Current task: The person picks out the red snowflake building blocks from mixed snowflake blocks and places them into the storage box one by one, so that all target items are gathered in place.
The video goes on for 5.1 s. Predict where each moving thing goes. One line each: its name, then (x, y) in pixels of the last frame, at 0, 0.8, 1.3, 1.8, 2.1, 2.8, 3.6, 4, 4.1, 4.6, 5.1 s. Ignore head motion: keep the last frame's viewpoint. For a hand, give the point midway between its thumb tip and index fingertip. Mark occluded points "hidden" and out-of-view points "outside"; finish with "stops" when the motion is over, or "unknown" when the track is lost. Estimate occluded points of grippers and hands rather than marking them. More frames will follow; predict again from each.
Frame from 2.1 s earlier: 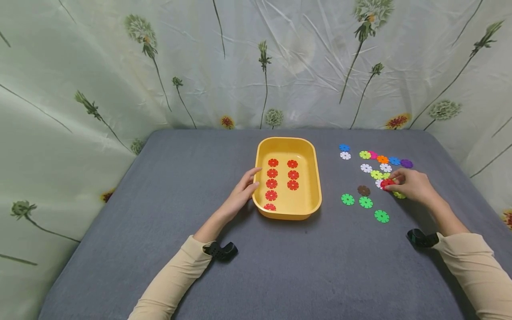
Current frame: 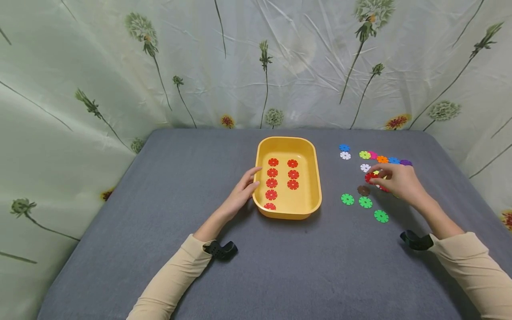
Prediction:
red snowflake block: (371, 178) (359, 177) (347, 177) (334, 177) (326, 178) (306, 181) (294, 190) (292, 193) stops
right hand: (371, 179) (360, 178) (347, 179) (332, 179) (323, 180) (303, 183) (290, 192) (290, 196) stops

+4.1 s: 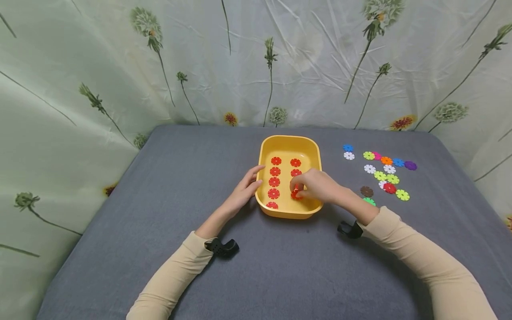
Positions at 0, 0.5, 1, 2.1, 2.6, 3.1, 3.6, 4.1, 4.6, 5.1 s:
right hand: (293, 196) (292, 195) (291, 197) (294, 189) (309, 173) (330, 170) (352, 173) (368, 175) (382, 178) (388, 187)

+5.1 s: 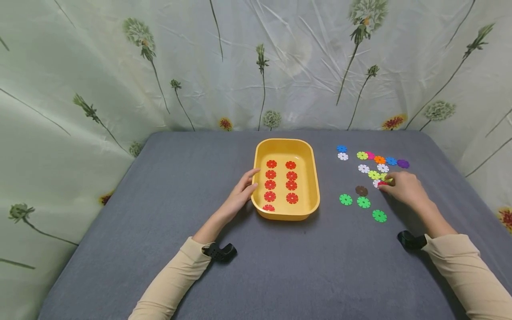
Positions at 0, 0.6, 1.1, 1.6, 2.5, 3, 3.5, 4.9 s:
red snowflake block: (383, 185) (386, 184) (387, 186) (380, 182) (373, 176) (362, 174) (345, 173) (300, 191)
right hand: (381, 185) (383, 187) (385, 187) (379, 181) (373, 176) (363, 172) (345, 173) (296, 191)

